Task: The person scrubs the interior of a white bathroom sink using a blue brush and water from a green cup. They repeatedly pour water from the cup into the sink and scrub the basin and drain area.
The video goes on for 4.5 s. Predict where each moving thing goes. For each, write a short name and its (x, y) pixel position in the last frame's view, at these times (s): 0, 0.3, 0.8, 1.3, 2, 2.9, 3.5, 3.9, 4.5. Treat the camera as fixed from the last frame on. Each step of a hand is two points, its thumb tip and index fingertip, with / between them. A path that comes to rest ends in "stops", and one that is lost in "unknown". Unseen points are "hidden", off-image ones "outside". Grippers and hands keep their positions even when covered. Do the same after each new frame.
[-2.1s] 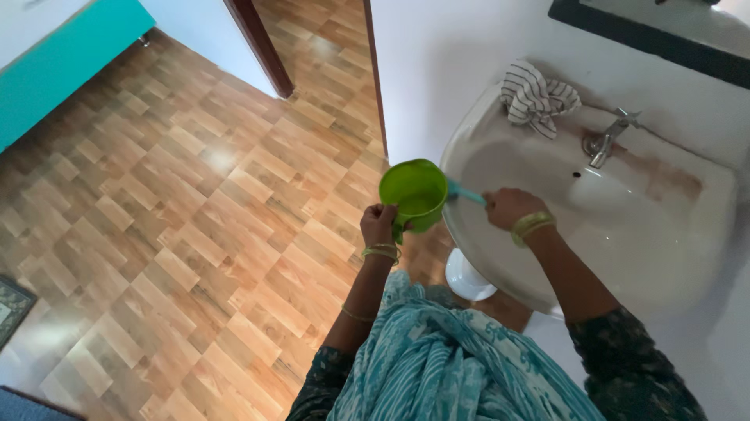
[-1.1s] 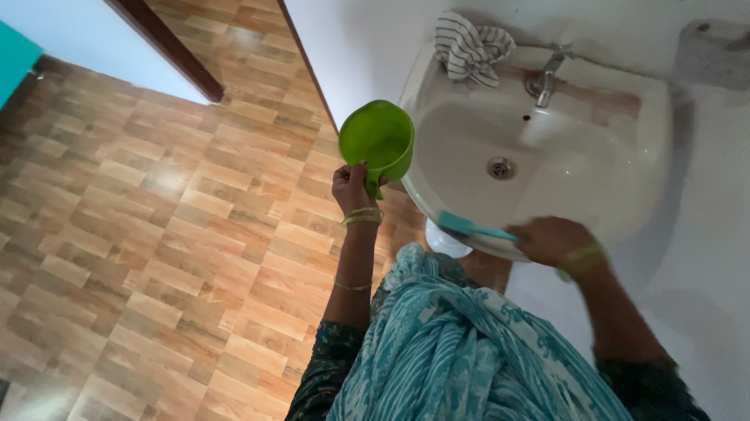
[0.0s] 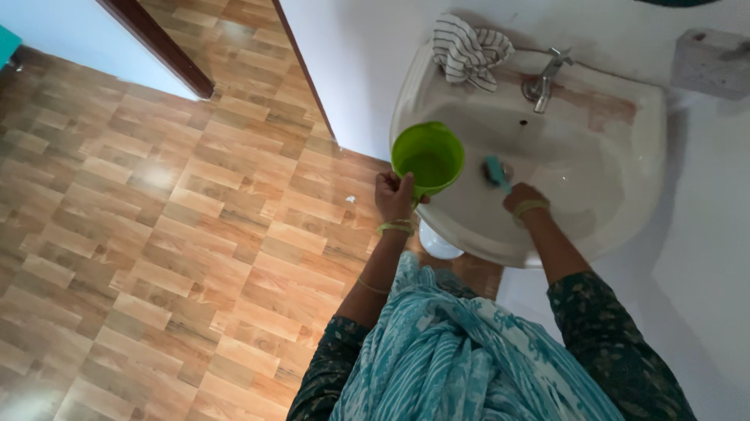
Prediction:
green plastic cup: (428, 158) (433, 157) (473, 153) (470, 150) (467, 149) (471, 156) stops
blue scrub brush: (500, 177) (507, 169) (498, 188) (498, 182) (478, 190) (550, 152) (541, 152) (535, 159) (535, 163)
left hand: (408, 171)/(398, 177) (414, 174)/(404, 177) (452, 164)/(443, 167) (449, 164)/(441, 164) (448, 161)/(438, 163) (451, 167)/(442, 167) stops
right hand: (507, 199)/(512, 203) (502, 196)/(509, 200) (506, 201)/(509, 197) (508, 200)/(509, 198) (495, 205)/(492, 188) (580, 188)/(570, 168) (570, 183)/(559, 161) (566, 183)/(555, 163) (564, 182)/(554, 166)

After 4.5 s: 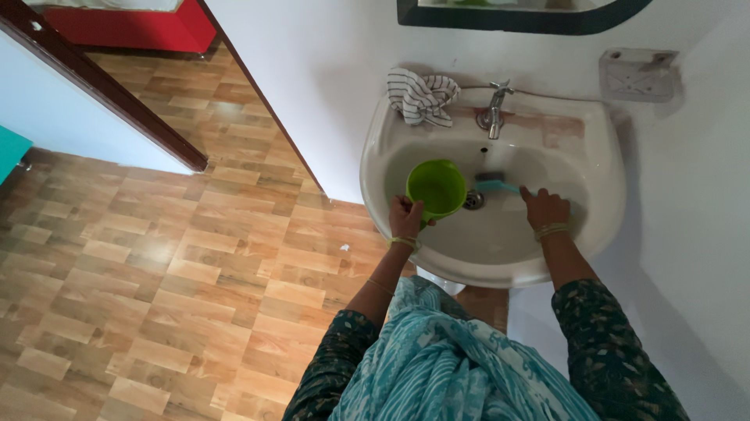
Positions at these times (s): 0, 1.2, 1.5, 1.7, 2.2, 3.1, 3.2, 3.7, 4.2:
blue scrub brush: (503, 185) (501, 175) (514, 186) (535, 177) (549, 164) (496, 240) (537, 226) (520, 199) (473, 208)
right hand: (532, 199)/(520, 185) (532, 192)/(523, 178) (540, 198)/(536, 188) (562, 188)/(560, 191) (583, 170)/(584, 170) (546, 236)/(548, 239) (560, 224)/(568, 229) (532, 217)/(539, 217) (489, 227)/(492, 227)

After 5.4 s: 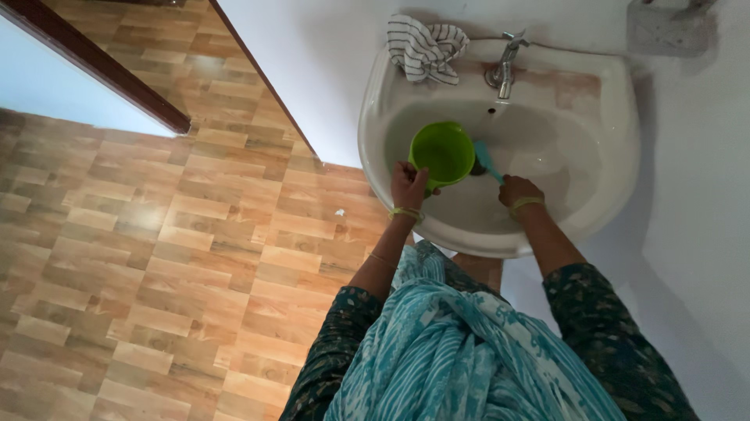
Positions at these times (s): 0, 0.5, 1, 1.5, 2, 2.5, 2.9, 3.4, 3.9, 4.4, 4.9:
blue scrub brush: (489, 165) (486, 172) (483, 176) (494, 162) (481, 174) (493, 161) (487, 161) (477, 177) (478, 174) (496, 164) (465, 187)
right hand: (503, 189)/(506, 185) (505, 188)/(504, 180) (503, 198)/(497, 189) (508, 185)/(513, 186) (498, 189)/(504, 188) (504, 189)/(510, 185) (498, 192)/(501, 191) (497, 201)/(499, 195) (490, 198)/(492, 195) (484, 195)/(488, 198) (467, 195)/(468, 188)

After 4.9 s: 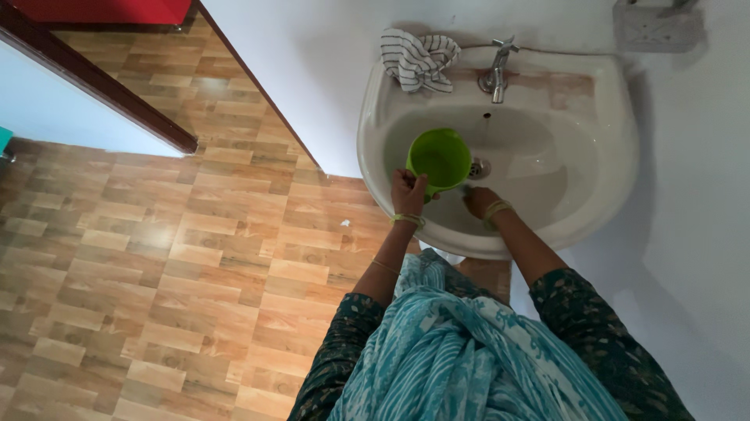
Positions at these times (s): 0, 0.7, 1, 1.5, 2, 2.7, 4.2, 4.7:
green plastic cup: (439, 160) (440, 160) (440, 159) (443, 163) (448, 166) (454, 171) stops
blue scrub brush: (464, 189) (477, 176) (486, 165) (472, 188) (495, 127) (498, 129) (501, 135) (498, 167)
left hand: (424, 174)/(414, 175) (425, 173)/(415, 174) (424, 173)/(415, 174) (428, 176)/(418, 177) (433, 179)/(424, 179) (439, 184)/(428, 183) stops
right hand: (466, 197)/(467, 190) (476, 200)/(483, 190) (482, 197)/(490, 192) (471, 201)/(473, 191) (494, 167)/(505, 148) (505, 170)/(513, 152) (510, 175)/(515, 159) (509, 187)/(511, 169)

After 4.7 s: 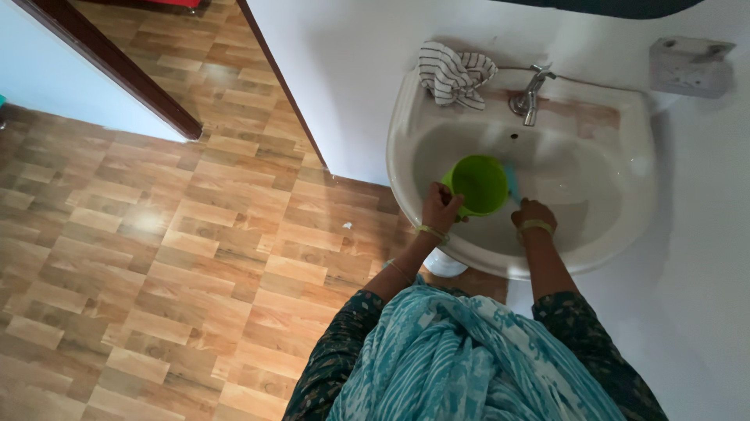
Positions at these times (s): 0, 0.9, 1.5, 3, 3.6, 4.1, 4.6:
blue scrub brush: (513, 186) (514, 168) (513, 184) (516, 182) (517, 184) (507, 185) (487, 218)
right hand: (523, 207)/(526, 189) (521, 202)/(524, 188) (522, 207)/(524, 197) (527, 209)/(531, 197) (530, 209)/(531, 203) (517, 212)/(512, 205) (493, 223)/(492, 219)

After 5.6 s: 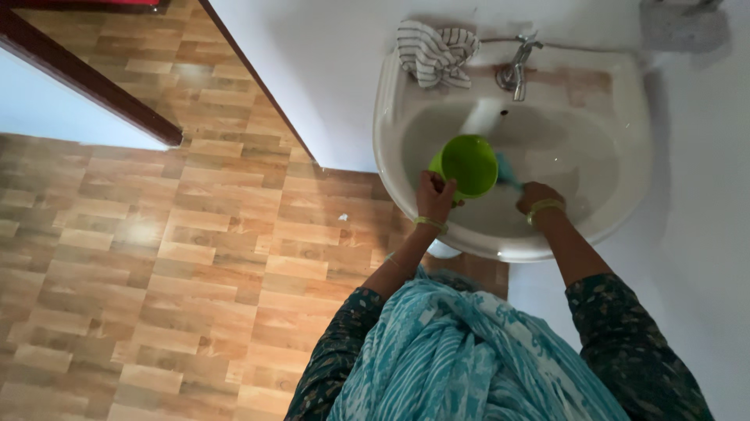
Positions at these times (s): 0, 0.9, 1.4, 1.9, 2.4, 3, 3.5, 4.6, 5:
green plastic cup: (465, 167) (464, 164) (463, 164) (453, 157) stops
blue scrub brush: (507, 174) (515, 175) (481, 198) (471, 197) (492, 196) (516, 195) (478, 204) (512, 197) (516, 184)
left hand: (454, 180)/(441, 181) (453, 177)/(442, 178) (451, 174)/(439, 176) (441, 170)/(428, 170) (441, 169)/(429, 170) stops
right hand: (520, 201)/(522, 199) (521, 203)/(529, 204) (496, 208)/(495, 200) (497, 211)/(497, 210) (510, 207)/(516, 205) (526, 215)/(532, 214) (509, 218)/(515, 213) (531, 211)/(540, 203) (527, 203)/(534, 202)

